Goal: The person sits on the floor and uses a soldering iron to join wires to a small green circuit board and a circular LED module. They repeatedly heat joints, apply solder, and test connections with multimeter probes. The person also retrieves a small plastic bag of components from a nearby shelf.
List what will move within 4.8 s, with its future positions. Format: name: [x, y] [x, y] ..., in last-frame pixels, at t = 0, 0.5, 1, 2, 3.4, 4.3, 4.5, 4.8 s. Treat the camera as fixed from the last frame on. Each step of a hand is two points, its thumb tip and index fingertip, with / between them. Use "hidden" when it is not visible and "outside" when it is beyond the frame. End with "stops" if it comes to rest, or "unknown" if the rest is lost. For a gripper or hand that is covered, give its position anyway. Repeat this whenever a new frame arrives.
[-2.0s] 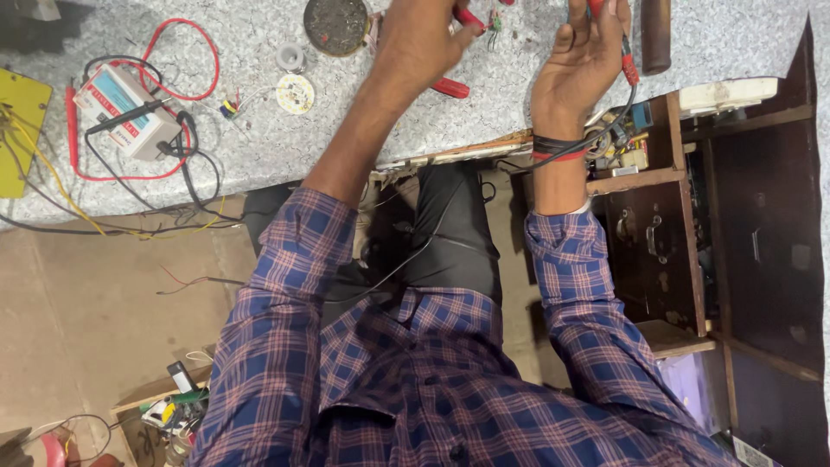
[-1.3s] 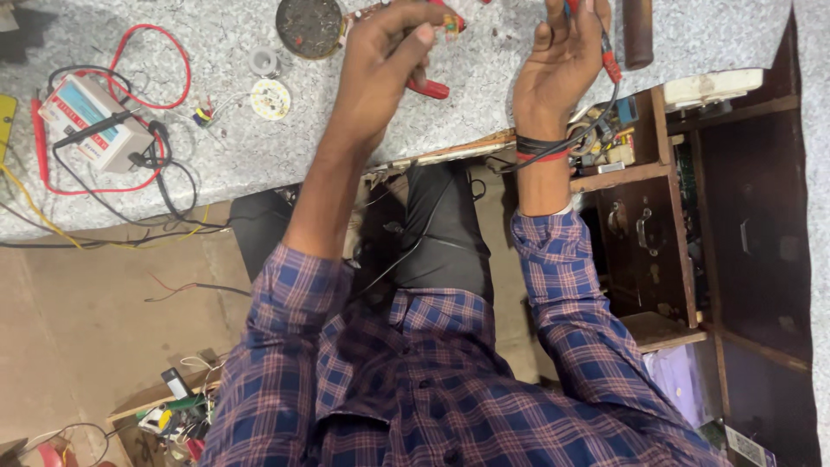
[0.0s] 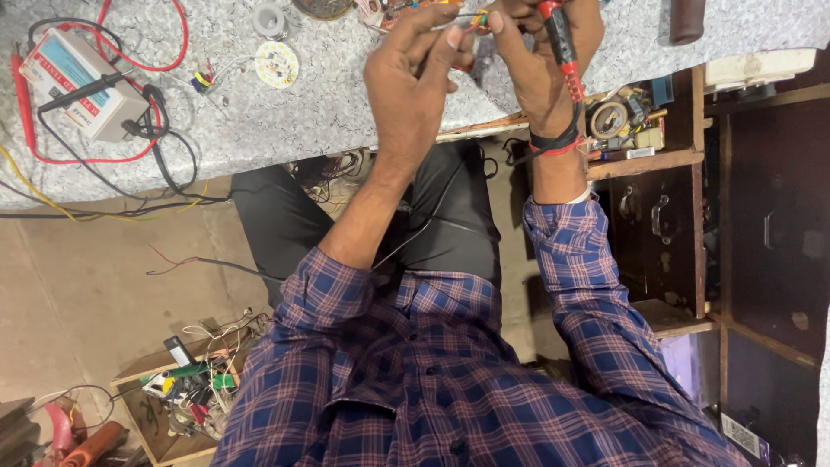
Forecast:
red and black soldering iron: [555, 23] [562, 16] [561, 11] [523, 16] [407, 144] [414, 146] [417, 141] [426, 127]
small green circuit board: [480, 21] [487, 16] [411, 65] [310, 132] stops
short thin red wire: hidden hidden hidden hidden [349, 193] [384, 185] [390, 186] [385, 177]
left hand: [454, 38]/[454, 12] [466, 56]/[466, 18] [360, 43]/[369, 40] [225, 92]/[215, 106] [345, 208]/[320, 180] [393, 191]/[368, 181] [393, 196]/[379, 186] [380, 189]/[369, 183]
right hand: [494, 19]/[520, 7] [502, 15]/outside [555, 14]/outside [540, 35]/[506, 2] [373, 184]/[403, 178] [388, 189]/[409, 181] [395, 186]/[415, 176] [401, 174]/[424, 164]

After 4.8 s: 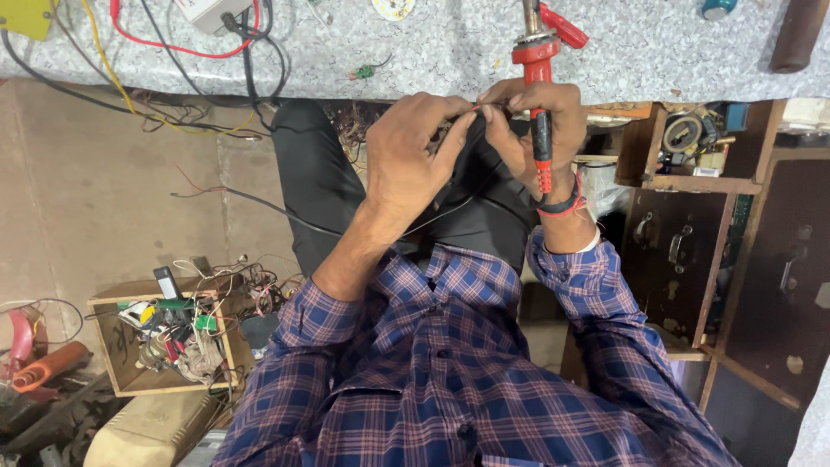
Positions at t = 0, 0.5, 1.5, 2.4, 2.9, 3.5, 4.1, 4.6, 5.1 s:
red and black soldering iron: [537, 60] [564, 114] [554, 121] [553, 60] [543, 58] [557, 51] [554, 57] outside outside
short thin red wire: [477, 106] [420, 71] [436, 67] [506, 112] [505, 111] [504, 96] [504, 83] hidden hidden
left hand: [472, 115]/[462, 106] [415, 83]/[404, 79] [433, 75]/[421, 70] [492, 120]/[483, 105] [499, 117]/[495, 100] [480, 83]/[473, 81] [499, 87]/[492, 80] unknown
right hand: [489, 110]/[523, 100] [640, 147]/[592, 109] [579, 141]/[581, 119] [502, 124]/[551, 97] [500, 120]/[550, 93] [516, 100]/[553, 79] [507, 92]/[545, 83] unknown

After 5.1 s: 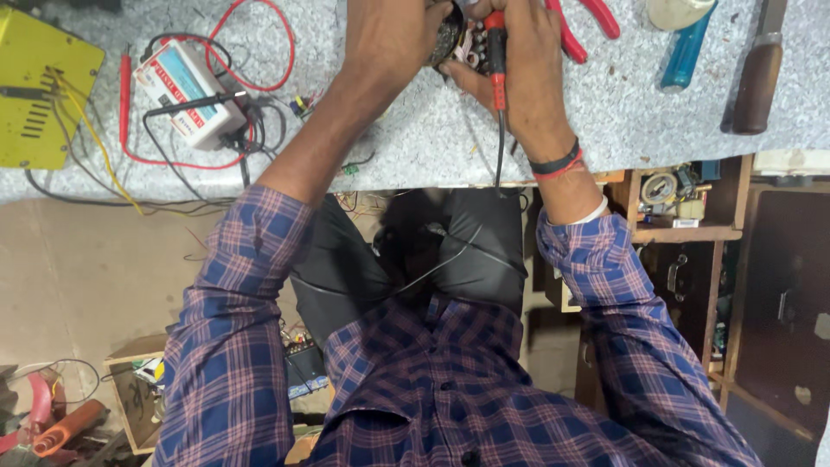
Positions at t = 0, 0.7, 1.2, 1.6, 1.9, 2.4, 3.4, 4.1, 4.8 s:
red and black soldering iron: [495, 29] [494, 21] [523, 45] [461, 128] [386, 148] [390, 148] [437, 154] [484, 183] [478, 163]
small green circuit board: [350, 169] [350, 169] [350, 169] [350, 169] [365, 180] [365, 169] [363, 162] [365, 154] [359, 153]
right hand: [454, 73]/[487, 17] [452, 75]/[485, 19] [474, 68]/[510, 30] [424, 129]/[438, 120] [378, 174]/[380, 169] [375, 184]/[383, 164] [435, 176]/[429, 131] [506, 202]/[507, 172] [501, 192]/[508, 156]

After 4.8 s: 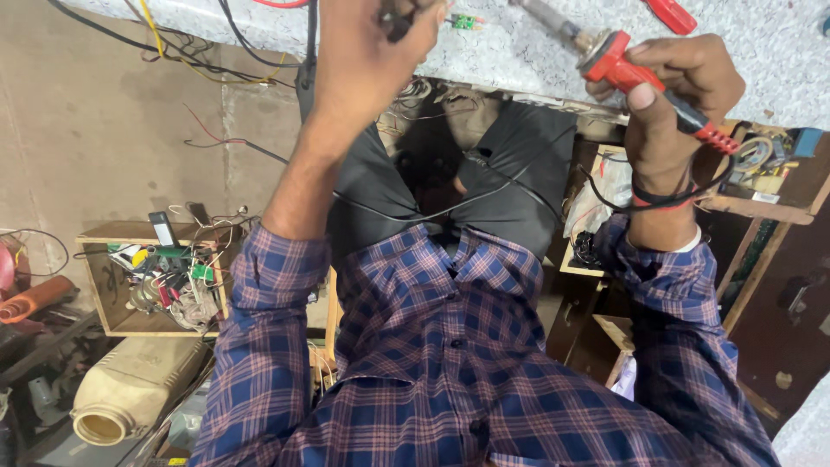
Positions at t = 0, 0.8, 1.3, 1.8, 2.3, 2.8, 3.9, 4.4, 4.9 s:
red and black soldering iron: [612, 62] [606, 56] outside [521, 17] [515, 2] [567, 17] [603, 20] [609, 13] [602, 15]
small green circuit board: [463, 22] [463, 14] [462, 16] [474, 15] [474, 12] [502, 16] [527, 5] stops
left hand: [441, 16]/[426, 15] [438, 26]/[431, 9] [439, 35]/[433, 15] [453, 44]/[443, 31] [450, 34]/[447, 20] [491, 5]/[484, 4] [517, 6]/outside [520, 2]/outside outside
right hand: [639, 100]/[647, 62] [628, 89]/[639, 41] [482, 31]/[487, 16] [493, 15]/[504, 8] [505, 34]/[499, 28] [520, 9]/outside outside outside outside

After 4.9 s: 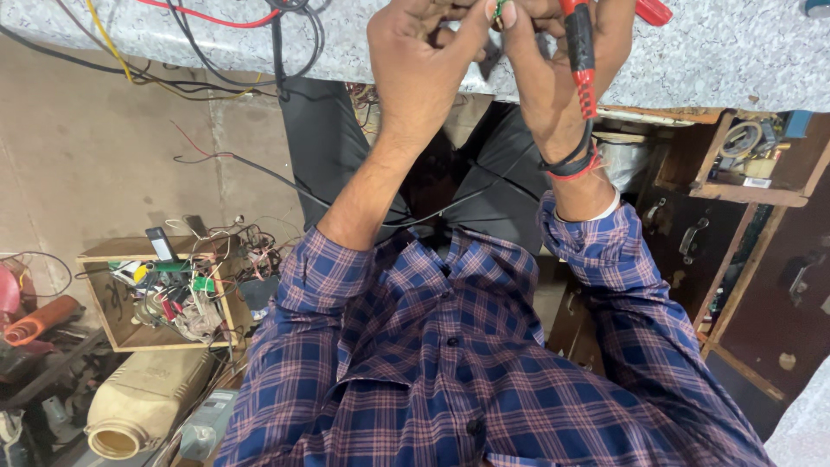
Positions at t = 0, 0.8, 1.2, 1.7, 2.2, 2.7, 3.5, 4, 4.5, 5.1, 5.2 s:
red and black soldering iron: [577, 19] [705, 21] [750, 46] [655, 72] [613, 87] [592, 101] [661, 65] hidden hidden [690, 34] [655, 48]
small green circuit board: [501, 9] [494, 15] [492, 15] [495, 13] [494, 15] [495, 16] [495, 13] [482, 22] [484, 22] stops
left hand: [490, 5]/outside [481, 17]/[476, 15] [481, 19]/[469, 19] [481, 15]/[472, 15] [484, 19]/[473, 10] [484, 17]/[475, 10] [484, 18]/[475, 14] [472, 25]/[461, 20] [475, 24]/[466, 21] stops
right hand: [510, 6]/outside [785, 81]/outside [793, 46]/[748, 74] [673, 98]/[681, 64] [620, 126]/[638, 89] [585, 140]/[602, 117] [664, 84]/[681, 59] unknown

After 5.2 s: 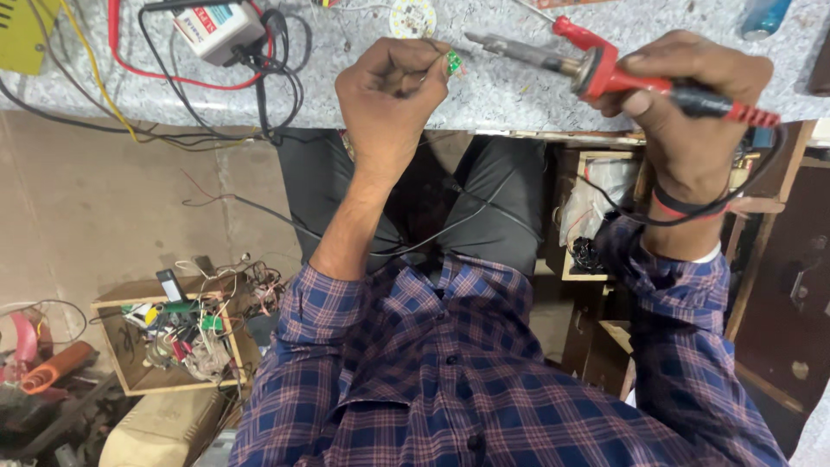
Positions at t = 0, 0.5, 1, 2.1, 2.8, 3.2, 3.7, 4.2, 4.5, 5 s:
red and black soldering iron: [603, 75] [567, 100] [558, 105] [554, 96] [586, 101] [622, 93] [590, 50] [495, 46] [504, 38] [508, 29]
left hand: [444, 65]/[433, 63] [442, 61]/[432, 65] [447, 63]/[436, 66] [447, 64]/[433, 71] [448, 73]/[427, 80] [445, 80]/[430, 85] [441, 80]/[428, 79] [438, 81]/[418, 86] [443, 84]/[433, 77] [450, 84]/[430, 45]
right hand: [632, 94]/[630, 69] [583, 128]/[596, 100] [573, 132]/[583, 110] [571, 122]/[579, 100] [600, 132]/[612, 99] [633, 124]/[649, 101] [616, 104]/[639, 34] [450, 99]/[489, 68] [456, 91]/[495, 59] [467, 74]/[504, 39]

